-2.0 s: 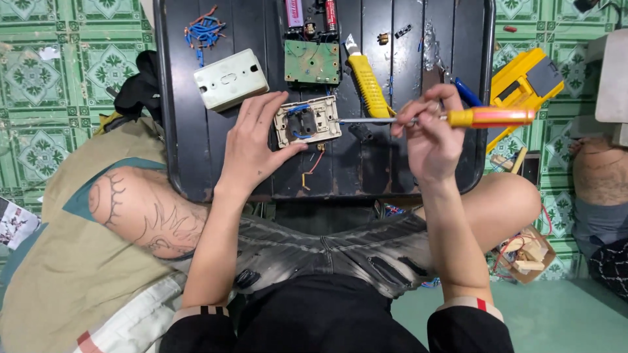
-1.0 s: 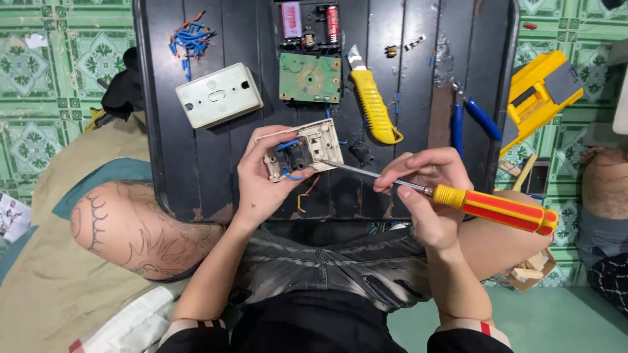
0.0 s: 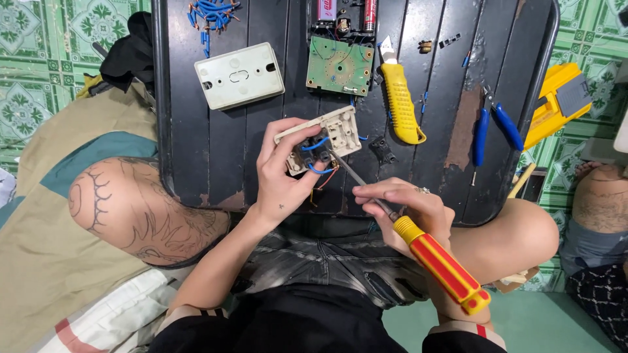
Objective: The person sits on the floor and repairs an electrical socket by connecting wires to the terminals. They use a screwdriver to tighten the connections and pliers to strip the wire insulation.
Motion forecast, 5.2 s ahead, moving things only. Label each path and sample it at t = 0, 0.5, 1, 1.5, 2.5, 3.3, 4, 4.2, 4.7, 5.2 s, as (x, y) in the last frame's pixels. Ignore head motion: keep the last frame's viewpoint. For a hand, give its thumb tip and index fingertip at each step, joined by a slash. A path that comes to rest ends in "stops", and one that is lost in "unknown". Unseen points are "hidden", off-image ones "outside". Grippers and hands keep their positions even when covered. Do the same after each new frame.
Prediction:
cream electrical socket with black terminal block: (318, 142) (318, 152) (320, 158) (322, 162) (325, 178) (315, 149) (309, 142) (315, 144) (328, 147) (284, 137)
red and yellow screwdriver: (406, 228) (383, 245) (398, 221) (395, 234) (406, 226) (397, 238) (512, 104) (454, 97) (442, 100) (442, 100)
left hand: (323, 154)/(317, 126) (327, 166)/(325, 136) (330, 173)/(325, 141) (329, 173)/(327, 143) (327, 195)/(334, 162) (323, 160)/(323, 135) (325, 162)/(303, 124) (326, 162)/(305, 122) (312, 156)/(313, 143) (281, 135)/(275, 124)
right hand: (364, 208)/(382, 195) (357, 219)/(361, 215) (365, 198)/(363, 195) (365, 220)/(365, 212) (373, 212)/(357, 188) (361, 211)/(355, 206) (496, 133)/(478, 123) (452, 127)/(453, 117) (351, 170)/(350, 165) (352, 149)/(360, 137)

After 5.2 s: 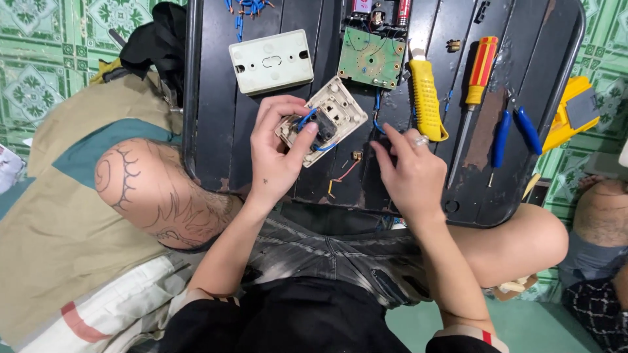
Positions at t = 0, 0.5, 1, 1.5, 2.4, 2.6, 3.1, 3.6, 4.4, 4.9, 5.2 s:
cream electrical socket with black terminal block: (323, 122) (342, 135) (349, 137) (349, 137) (349, 137) (349, 137) (349, 137) (349, 137) (371, 139) (357, 141) (356, 142)
short blue wire piece: (378, 126) (405, 134) (368, 148) (365, 159) (362, 132) (356, 133) (356, 134) (357, 133) (362, 139) (349, 124) (349, 128)
left hand: (314, 122)/(309, 111) (332, 134)/(336, 124) (373, 167)/(372, 168) (360, 164)/(358, 166) (347, 129)/(354, 123) (345, 127)/(352, 124) (348, 129)/(355, 128) (348, 131)/(354, 131) (357, 131)/(364, 134) (342, 122)/(348, 117) (344, 127)/(348, 122)
right hand: (378, 142)/(387, 130) (414, 143)/(410, 140) (378, 162)/(380, 153) (360, 166)/(369, 156) (368, 133)/(368, 131) (364, 135)/(362, 133) (360, 137)/(361, 134) (362, 136)/(362, 132) (370, 139)/(367, 139) (354, 123)/(349, 128) (358, 121)/(351, 127)

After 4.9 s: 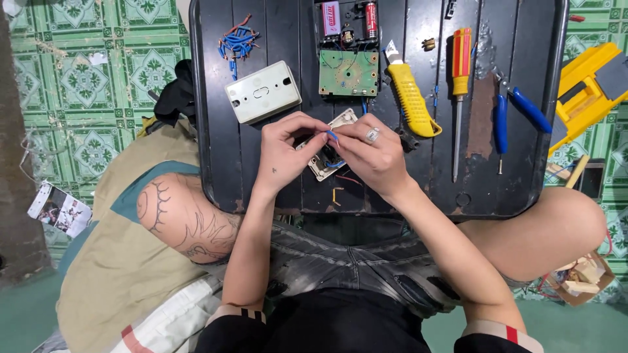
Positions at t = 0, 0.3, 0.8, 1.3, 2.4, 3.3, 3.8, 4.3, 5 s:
cream electrical socket with black terminal block: (330, 147) (329, 148) (324, 157) (323, 157) (341, 165) (332, 166) (334, 170) (338, 169) (339, 168)
short blue wire piece: (332, 134) (333, 138) (335, 135) (334, 138) (341, 138) (341, 142) (341, 144) stops
left hand: (327, 133)/(329, 128) (328, 137)/(330, 132) (329, 133)/(330, 128) (326, 138)/(330, 132) (336, 141)/(338, 138) (333, 143)/(342, 131) (335, 144)/(342, 140) (335, 144)/(342, 141) (334, 145)/(338, 138)
right hand: (333, 132)/(328, 137) (337, 130)/(332, 136) (333, 131)/(332, 133) (333, 135)/(332, 142) (342, 144)/(338, 144) (340, 147)/(341, 152) stops

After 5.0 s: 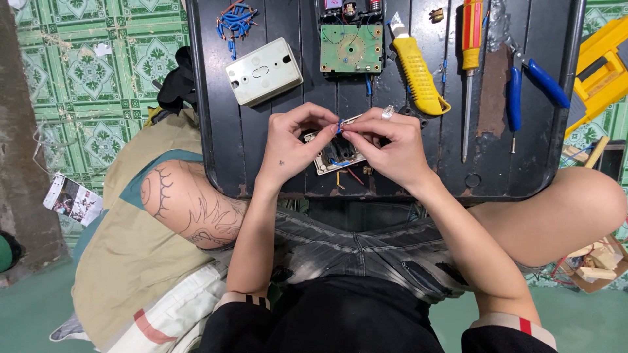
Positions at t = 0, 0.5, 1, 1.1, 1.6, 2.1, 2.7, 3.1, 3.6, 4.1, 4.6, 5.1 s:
cream electrical socket with black terminal block: (341, 147) (341, 144) (341, 144) (340, 144) (341, 148) (340, 150) (343, 152) (343, 145) (347, 150) (349, 148) (353, 146) (348, 142)
short blue wire piece: (339, 126) (338, 126) (338, 131) (337, 132) (339, 130) (341, 130) (342, 132) (341, 130) (341, 130) (342, 131) (341, 131) (322, 129)
left hand: (336, 125)/(340, 117) (336, 121)/(337, 114) (338, 134)/(338, 126) (338, 136)/(339, 127) (336, 133)/(339, 129) (336, 132)/(342, 130) (338, 132)/(339, 132) (336, 129)/(336, 129) (336, 126)/(337, 129) (345, 130)/(342, 133) (342, 132)/(340, 130) (329, 126)/(324, 128)
right hand: (346, 128)/(344, 130) (349, 130)/(347, 126) (344, 132)/(345, 129) (344, 133)/(346, 128) (345, 134)/(343, 126) (346, 139)/(344, 129) (351, 136)/(360, 141) (346, 137)/(356, 115) (350, 126)/(366, 114) (348, 125)/(380, 127) (384, 138)/(396, 149) outside

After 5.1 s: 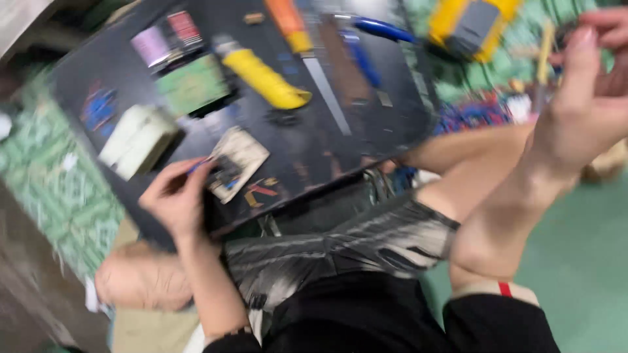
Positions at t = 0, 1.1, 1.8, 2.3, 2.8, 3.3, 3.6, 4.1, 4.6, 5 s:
cream electrical socket with black terminal block: (234, 164) (201, 170) (216, 175) (214, 173) (190, 176) (210, 165) (211, 160) (190, 164) (175, 173) (183, 175)
short blue wire piece: (199, 165) (156, 175) (176, 171) (197, 156) (177, 168) (184, 161) (184, 153) (173, 162) (166, 174) (170, 174)
left hand: (206, 159)/(199, 164) (167, 170)/(155, 171) (187, 169)/(175, 169) (198, 155)/(196, 150) (180, 170)/(178, 164) (186, 159)/(184, 158) (185, 152)/(184, 151) (173, 160)/(174, 159) (166, 176)/(167, 172) (172, 176)/(172, 172)
right hand: (589, 32)/(588, 45) (575, 132)/(572, 132) (525, 114)/(536, 111) (466, 68)/(468, 67) (428, 44)/(438, 36) (439, 15)/(433, 4) (403, 10)/(393, 9) outside outside outside

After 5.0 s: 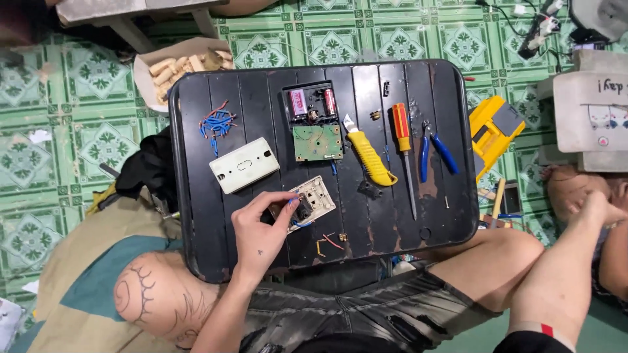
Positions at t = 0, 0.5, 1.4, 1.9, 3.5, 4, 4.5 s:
left hand: (295, 201)/(296, 198) (292, 199)/(294, 195) (296, 193)/(290, 193) (294, 204)/(290, 199) (300, 187)/(293, 187) unknown
right hand: (599, 197)/(620, 182) (588, 196)/outside (565, 187)/(609, 202) (540, 146)/(549, 146) (616, 251)/outside outside outside

